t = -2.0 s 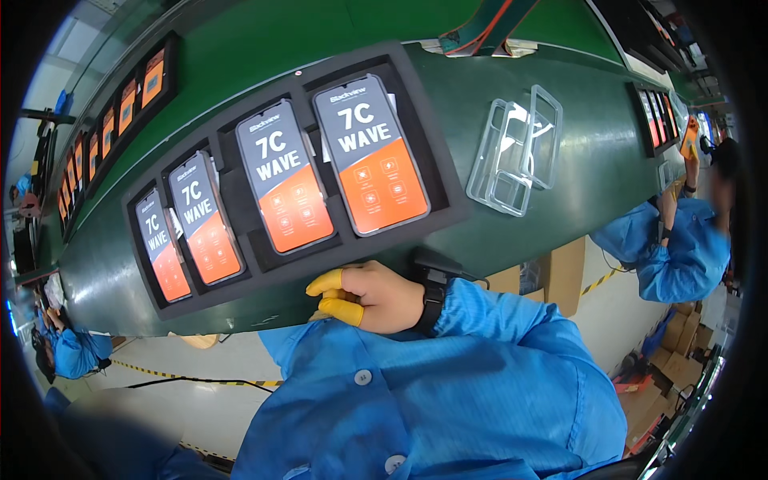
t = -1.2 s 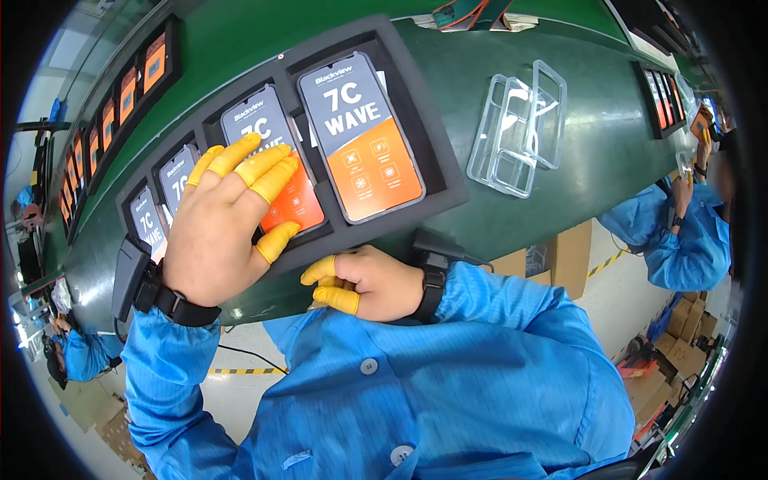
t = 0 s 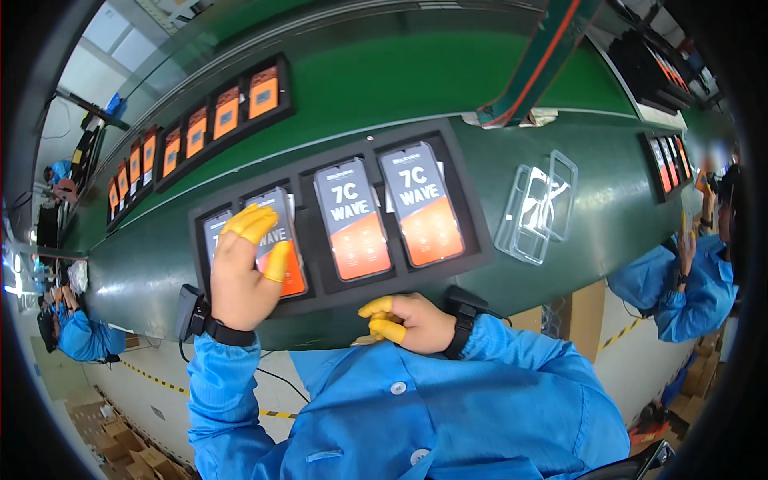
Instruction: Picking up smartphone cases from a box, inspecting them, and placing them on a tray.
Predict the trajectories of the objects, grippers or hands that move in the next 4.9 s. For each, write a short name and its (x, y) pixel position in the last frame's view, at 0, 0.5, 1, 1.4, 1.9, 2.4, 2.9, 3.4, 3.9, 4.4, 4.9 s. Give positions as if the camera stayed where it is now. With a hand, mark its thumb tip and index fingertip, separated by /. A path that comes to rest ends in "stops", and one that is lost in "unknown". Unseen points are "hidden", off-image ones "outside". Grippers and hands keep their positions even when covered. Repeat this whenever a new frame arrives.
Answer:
black foam tray of orange phones: (132, 179) (132, 179) (132, 179) (132, 179) (132, 179) (132, 179) (132, 179) (132, 179) (132, 179) (132, 179) (161, 152)
orange smartphone with printed screen film: (149, 154) (149, 154) (149, 154) (149, 154) (149, 154) (149, 154) (149, 154) (149, 154) (149, 154) (149, 154) (194, 114)
left hand: (278, 247)/(272, 220) (202, 272)/(198, 261) (209, 269)/(210, 258) (207, 268)/(209, 258) (206, 270)/(209, 259) (206, 269)/(209, 259) (206, 269)/(209, 260) (205, 269)/(209, 260) (176, 244)/(185, 235) (161, 205)/(170, 197) (154, 179)/(163, 183)
right hand: (376, 328)/(364, 314) (383, 317)/(369, 307) (383, 309)/(373, 302) (380, 309)/(371, 300) unknown

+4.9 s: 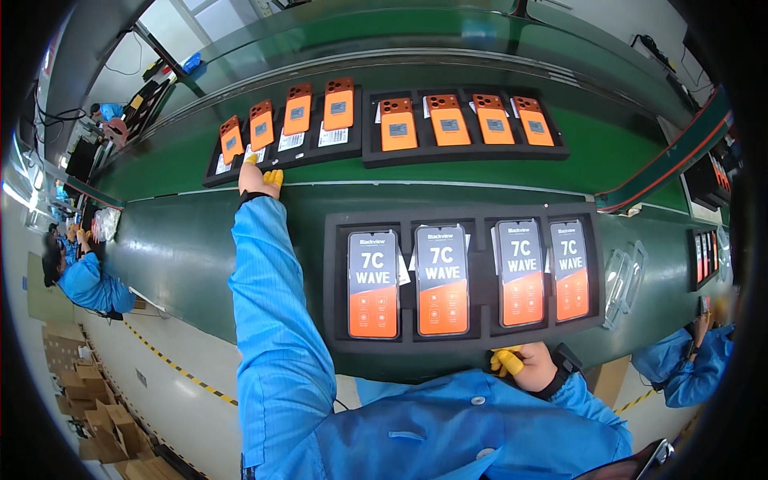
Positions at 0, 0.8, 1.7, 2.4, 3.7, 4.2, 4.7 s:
black foam tray of orange phones: (281, 130) (300, 121) (373, 190) (559, 290) (501, 213) stops
orange smartphone with printed screen film: (338, 104) (368, 95) (568, 184) (674, 290) hidden hidden hidden
left hand: (253, 155)/(257, 163) (256, 134)/(263, 128) (228, 252)/(244, 221) (461, 333)/(470, 310) (580, 358)/(606, 337) stops
right hand: (499, 355)/(493, 356) (498, 359)/(493, 357) (518, 395)/(510, 380) (610, 310)/(607, 291) (528, 390)/(521, 393) (520, 374)/(530, 373) (510, 400)/(516, 390)

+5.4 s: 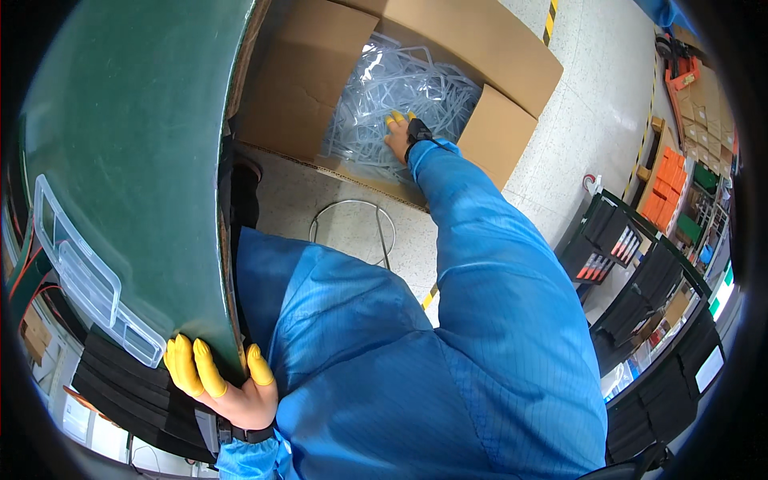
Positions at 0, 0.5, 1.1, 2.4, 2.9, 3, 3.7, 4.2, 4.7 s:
bunch of clear phone cases: hidden hidden (386, 132) outside (101, 395) (104, 403) (114, 421) stops
clear phone case: (77, 240) (77, 240) (77, 240) (77, 240) (77, 240) (77, 240) (104, 63) hidden (204, 464)
left hand: (241, 349)/(196, 342) (239, 350)/(196, 342) (243, 348)/(197, 340) (314, 444)/(298, 447) (274, 436)/(255, 427) (274, 434)/(256, 424) (268, 440)/(249, 426) (251, 476)/(223, 463) outside/(205, 468)
right hand: (387, 137)/(387, 126) (391, 145)/(389, 135) (394, 144)/(395, 133) (59, 365)/(38, 318) (76, 312)/(60, 256) (73, 320)/(52, 261) (93, 82)/(105, 53) unknown

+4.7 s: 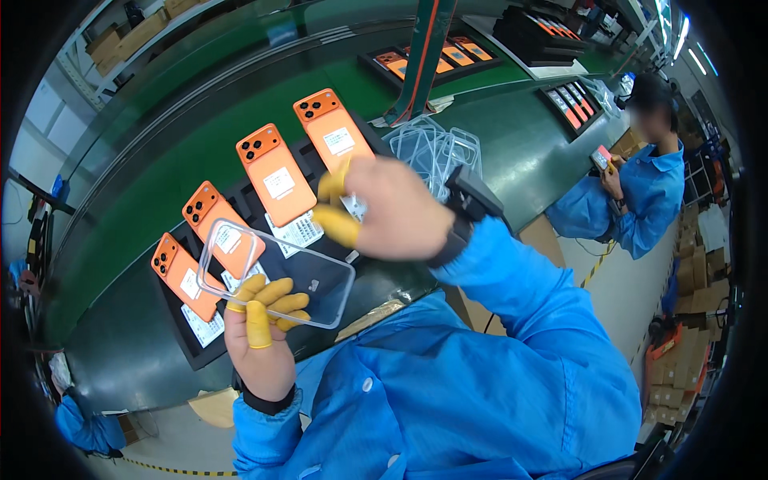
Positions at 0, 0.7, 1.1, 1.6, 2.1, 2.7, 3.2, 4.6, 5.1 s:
orange smartphone with printed screen film: (335, 134) (343, 98) (313, 196) (286, 270) (294, 276) (288, 287) (290, 308) (264, 305) (271, 307)
clear phone case: (277, 274) (244, 275) (263, 255) (278, 267) (289, 273) (287, 285) (292, 304) (267, 303) (273, 305)
left hand: (253, 303)/(260, 277) (222, 303)/(229, 282) (246, 287)/(252, 263) (264, 305)/(267, 284) (272, 320)/(279, 295) (256, 308)/(267, 285) (244, 323)/(259, 298) (282, 332)/(286, 302) (284, 332)/(285, 299)
right hand: (333, 212)/(339, 191) (361, 119)/(367, 105) (361, 180)/(342, 170) (335, 251)/(314, 245) (344, 255)/(321, 249) (342, 280)/(323, 260) (343, 302)/(336, 300) (327, 302)/(333, 318) (330, 299)/(328, 318)

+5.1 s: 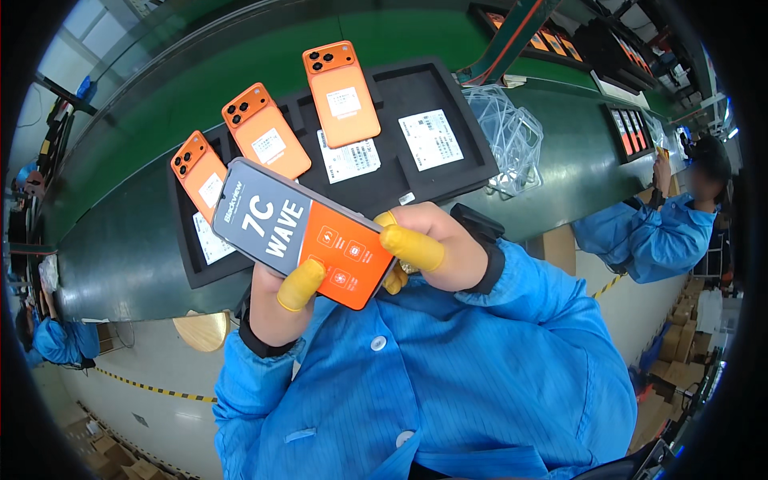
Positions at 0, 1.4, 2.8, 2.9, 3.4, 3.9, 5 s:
orange smartphone with printed screen film: (305, 233) (305, 242) (300, 237) (307, 237) (311, 247) (309, 249) (310, 275)
clear phone case: (305, 232) (305, 241) (300, 237) (307, 237) (311, 247) (309, 249) (310, 273)
left hand: (315, 264)/(321, 227) (314, 271)/(315, 228) (321, 268)/(340, 245) (332, 272)/(348, 248) (344, 282)/(353, 255) (342, 284)/(355, 261) (300, 296)/(305, 264)
right hand: (384, 237)/(369, 259) (380, 247)/(371, 265) (369, 264)/(346, 260) (375, 263)/(350, 257) (384, 274)/(355, 270) (379, 278)/(356, 275) (397, 272)/(390, 270)

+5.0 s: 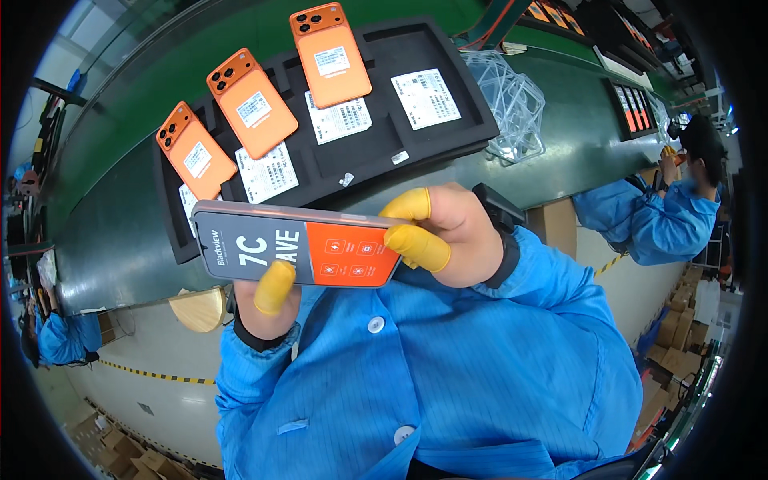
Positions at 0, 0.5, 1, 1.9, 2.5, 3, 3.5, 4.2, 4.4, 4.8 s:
orange smartphone with printed screen film: (300, 245) (322, 239) (344, 254) (429, 104) (439, 91) (433, 77) (428, 72) stops
clear phone case: (300, 242) (322, 235) (344, 254) (429, 104) (439, 91) (433, 77) (428, 72) stops
clear phone case: hidden hidden hidden hidden hidden hidden (513, 109) (507, 43) (449, 150) (317, 210)
left hand: (286, 265)/(291, 231) (268, 256)/(265, 218) (324, 284)/(310, 242) (285, 212)/(268, 173) (270, 201)/(266, 179) (261, 206)/(262, 182) (256, 206)/(257, 181) (270, 203)/(263, 176) (337, 196)/(316, 128) (283, 233)/(284, 223)
right hand: (391, 236)/(383, 234) (400, 243)/(397, 224) (412, 235)/(410, 202) (480, 144)/(465, 154) (480, 120)/(467, 138) (460, 126)/(445, 120) (507, 106)/(520, 110) (556, 87)/(566, 88) (498, 149)/(513, 126) (399, 128)/(395, 110)

